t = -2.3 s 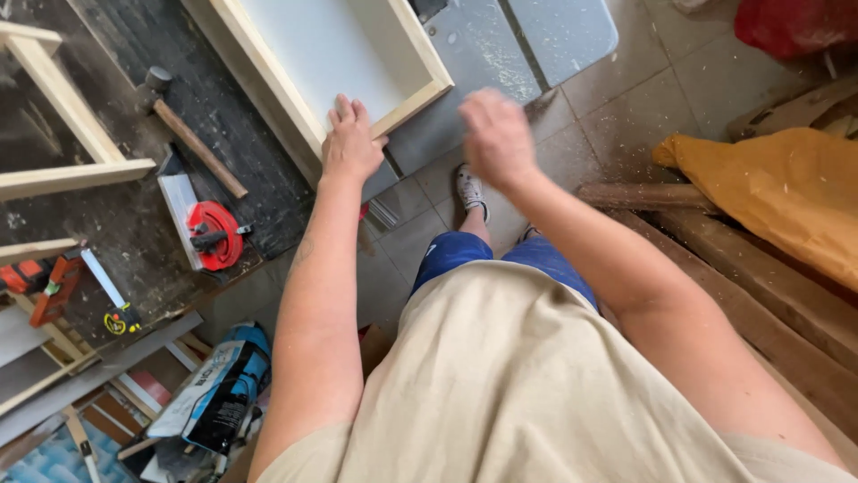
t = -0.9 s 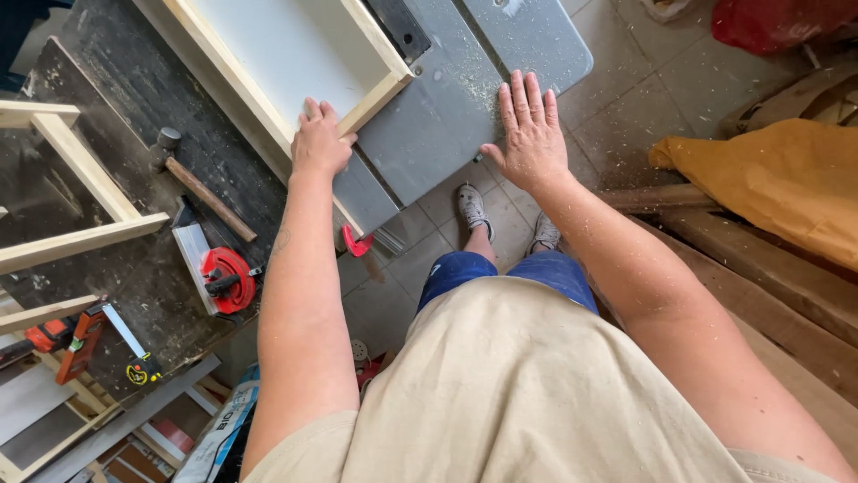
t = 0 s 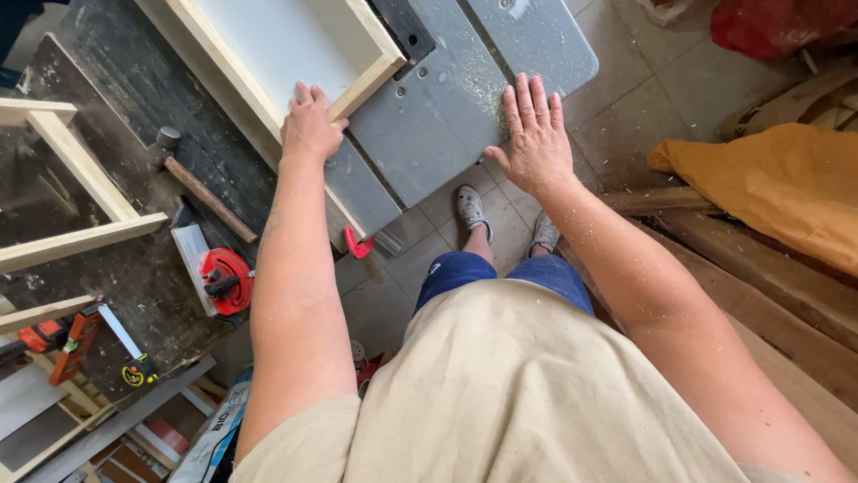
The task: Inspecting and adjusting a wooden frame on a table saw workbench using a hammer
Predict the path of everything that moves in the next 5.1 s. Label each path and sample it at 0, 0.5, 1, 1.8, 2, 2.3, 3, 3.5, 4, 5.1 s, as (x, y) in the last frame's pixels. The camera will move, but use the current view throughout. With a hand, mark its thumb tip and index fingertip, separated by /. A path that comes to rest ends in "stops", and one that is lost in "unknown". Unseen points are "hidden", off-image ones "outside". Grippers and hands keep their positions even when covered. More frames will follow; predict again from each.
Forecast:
shallow wooden drawer box: (277, 30) (273, 19) (271, 23) (255, 0) outside outside outside outside outside outside
left hand: (345, 119)/(314, 89) (338, 108)/(305, 79) (332, 101)/(300, 71) (320, 88)/(288, 59) (318, 84)/(286, 57) (312, 78)/(280, 45) (305, 68)/(272, 33) (300, 58)/(265, 23) (285, 41)/(252, 4) outside

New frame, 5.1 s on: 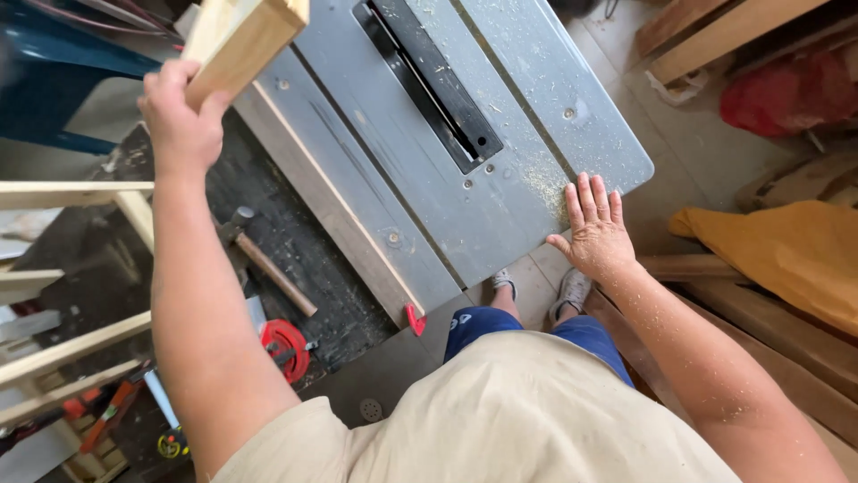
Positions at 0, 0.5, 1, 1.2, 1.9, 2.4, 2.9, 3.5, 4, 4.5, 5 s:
shallow wooden drawer box: (241, 30) (190, 311) (370, 386) (450, 345) (484, 306) (497, 295) (496, 293) (491, 278) (481, 265) (473, 258) (470, 255)
left hand: (221, 95)/(201, 74) outside/(57, 480) unknown
right hand: (546, 236)/(569, 185) (548, 268)/(559, 208) (568, 386)/(563, 345) (594, 401)/(586, 370) (594, 372)/(581, 351) (597, 361)/(587, 343) (595, 393)/(555, 356) (585, 370)/(532, 345) (577, 359)/(525, 333) (570, 350)/(516, 323) (571, 348)/(514, 319)

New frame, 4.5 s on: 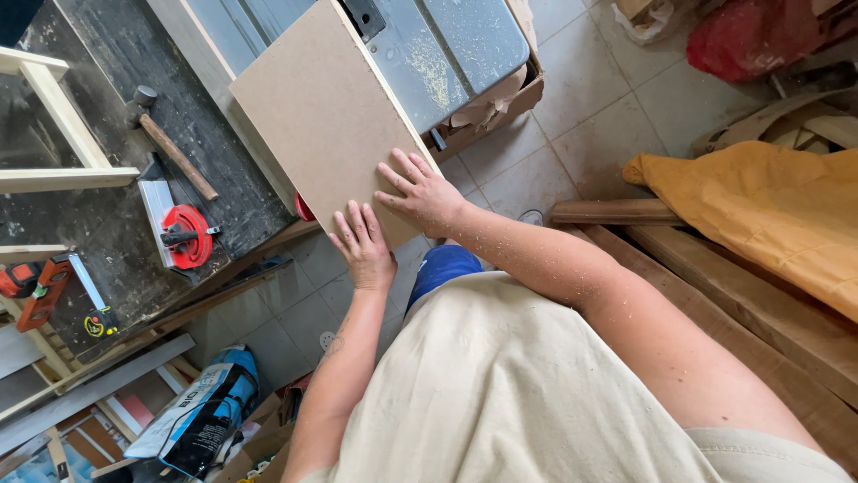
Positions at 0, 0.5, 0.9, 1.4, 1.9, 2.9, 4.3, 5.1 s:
shallow wooden drawer box: (335, 127) (330, 123) (329, 121) (324, 114) (316, 100) (320, 109) (309, 87) (300, 79)
left hand: (377, 252)/(365, 207) (373, 246)/(361, 200) (371, 241)/(359, 197) (368, 238)/(355, 193) (362, 225)/(351, 186) (361, 225)/(348, 184) (353, 215)/(337, 168) (347, 210)/(329, 157)
right hand: (434, 231)/(375, 196) (432, 227)/(370, 190) (429, 224)/(368, 186) (426, 220)/(364, 182) (416, 210)/(358, 176) (417, 213)/(357, 174) (410, 202)/(349, 159) (398, 193)/(342, 147)

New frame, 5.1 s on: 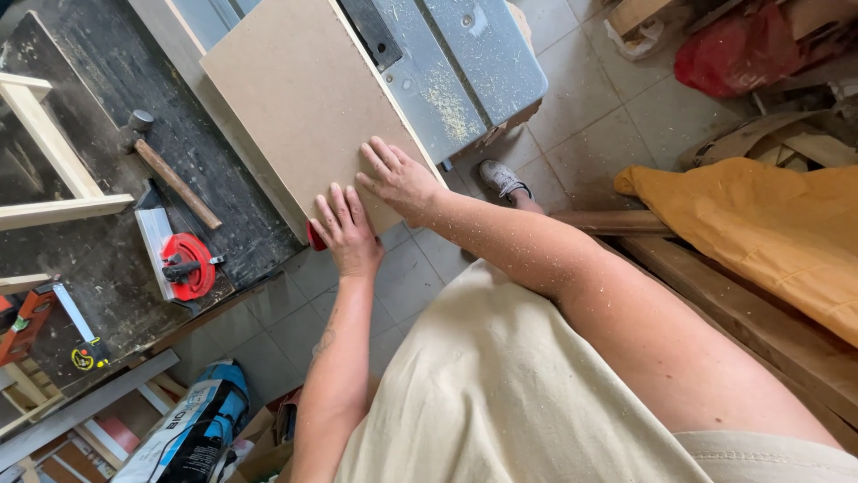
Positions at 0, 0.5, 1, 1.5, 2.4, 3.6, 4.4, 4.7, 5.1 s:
shallow wooden drawer box: (318, 110) (313, 101) (307, 91) (303, 83) (294, 66) (281, 47) (274, 35) (271, 27) (267, 20)
left hand: (363, 238)/(348, 188) (362, 233)/(345, 181) (377, 221)/(348, 169) (372, 211)/(345, 158) (362, 189)/(331, 136) (348, 167)/(315, 111) (337, 150)/(304, 93) (332, 144)/(299, 86) (327, 135)/(293, 76)
right hand: (418, 222)/(361, 178) (415, 219)/(356, 170) (410, 209)/(350, 161) (397, 190)/(348, 150) (479, 103)/(525, 41) stops

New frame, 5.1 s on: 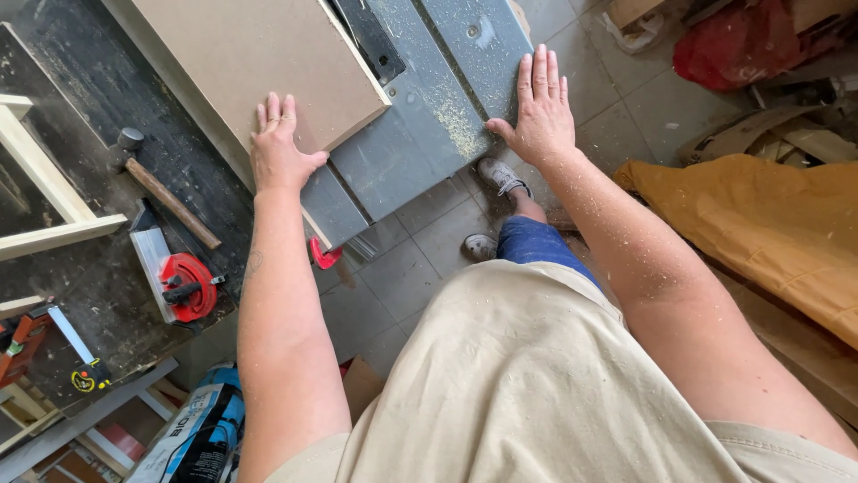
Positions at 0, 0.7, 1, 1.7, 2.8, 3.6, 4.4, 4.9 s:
shallow wooden drawer box: (257, 39) (248, 24) (244, 22) (235, 8) outside outside outside outside
left hand: (324, 154)/(286, 95) (311, 138)/(273, 77) (305, 131)/(266, 67) (295, 115)/(255, 50) (274, 84)/(231, 15) (257, 53)/outside outside outside
right hand: (485, 120)/(527, 56) (485, 119)/(526, 55) (484, 119)/(526, 55) (483, 119)/(525, 55) (485, 117)/(526, 53) (641, 191)/(649, 196) (598, 341)/(602, 339) unknown

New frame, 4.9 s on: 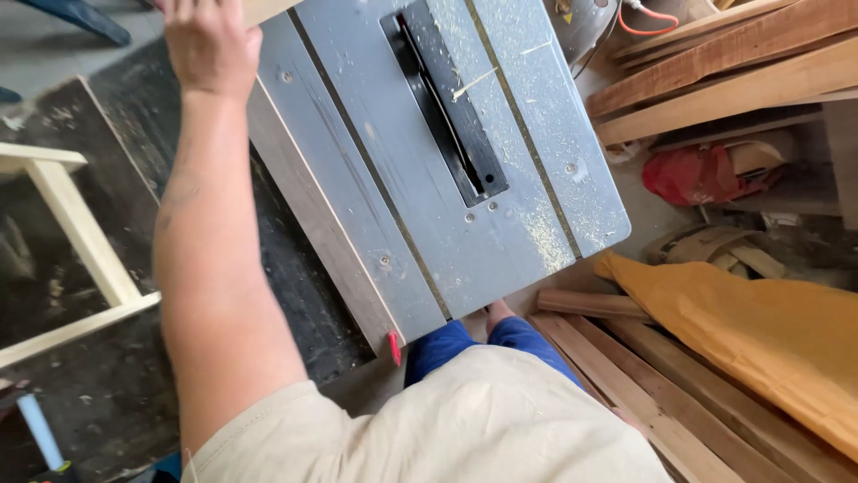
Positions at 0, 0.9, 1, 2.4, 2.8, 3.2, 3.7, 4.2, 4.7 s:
shallow wooden drawer box: (261, 5) outside outside (472, 309) (461, 304) (459, 293) (456, 281) (451, 272) (442, 267)
left hand: (248, 21)/outside outside outside (395, 252)/(387, 246) (489, 377)/(477, 343) (493, 418)/(499, 378) (471, 397)/(476, 357) (465, 388)/(468, 347) (462, 384)/(464, 344)

